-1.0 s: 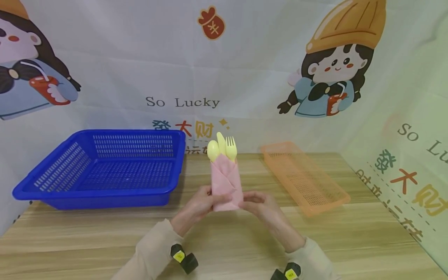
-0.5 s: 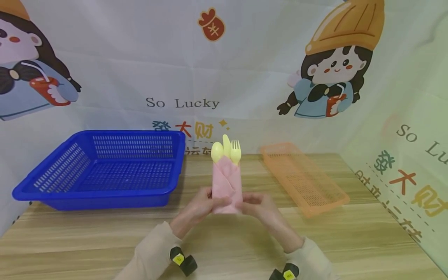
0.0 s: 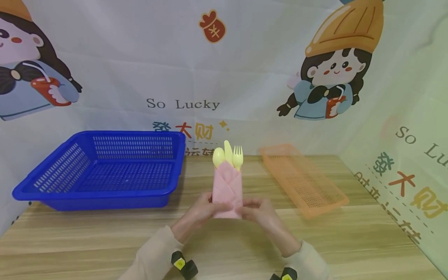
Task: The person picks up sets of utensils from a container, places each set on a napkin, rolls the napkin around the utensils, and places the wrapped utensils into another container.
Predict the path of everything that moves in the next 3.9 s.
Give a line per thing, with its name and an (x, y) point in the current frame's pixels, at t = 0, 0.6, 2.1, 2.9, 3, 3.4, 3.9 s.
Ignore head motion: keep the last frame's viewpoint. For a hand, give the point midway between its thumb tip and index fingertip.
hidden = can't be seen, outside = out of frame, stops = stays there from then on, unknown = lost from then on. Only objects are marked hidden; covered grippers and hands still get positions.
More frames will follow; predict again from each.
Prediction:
pink napkin bundle with yellow utensils: (227, 183) (228, 187) (216, 180) (147, 149) (147, 150) (150, 159) (155, 168)
left hand: (225, 199) (224, 202) (210, 190) (148, 161) (147, 161) (151, 167) (151, 174)
right hand: (231, 202) (231, 203) (221, 189) (181, 169) (178, 169) (170, 166) (174, 169)

